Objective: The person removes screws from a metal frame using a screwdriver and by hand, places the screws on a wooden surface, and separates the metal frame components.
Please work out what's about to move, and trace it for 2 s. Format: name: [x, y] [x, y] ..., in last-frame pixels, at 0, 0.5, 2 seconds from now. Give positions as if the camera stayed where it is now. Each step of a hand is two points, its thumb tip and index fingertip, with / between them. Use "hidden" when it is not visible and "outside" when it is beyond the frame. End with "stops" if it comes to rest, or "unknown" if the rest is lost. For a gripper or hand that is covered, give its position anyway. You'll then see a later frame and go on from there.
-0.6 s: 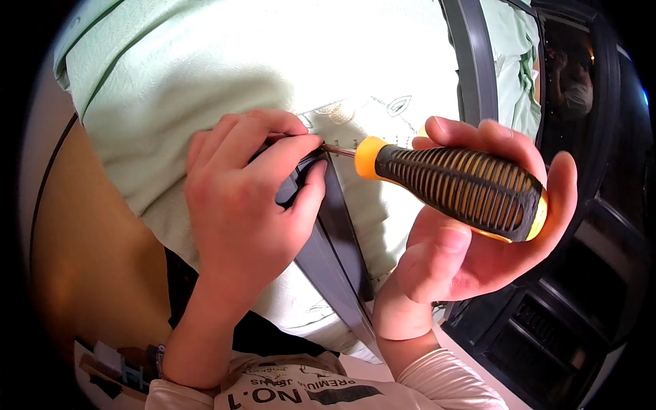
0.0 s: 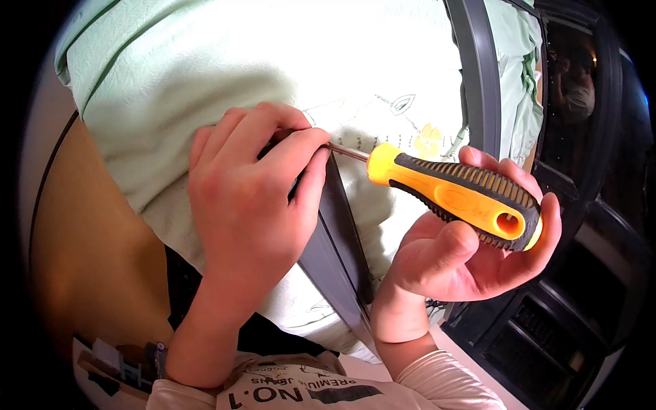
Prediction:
yellow and black screwdriver: [443, 191] [431, 185] [513, 237]
left hand: [306, 159]/[313, 141] [306, 161]/[313, 141] [336, 258]/[299, 212]
right hand: [460, 249]/[561, 193] [460, 260]/[577, 164] [578, 284]/[604, 213]

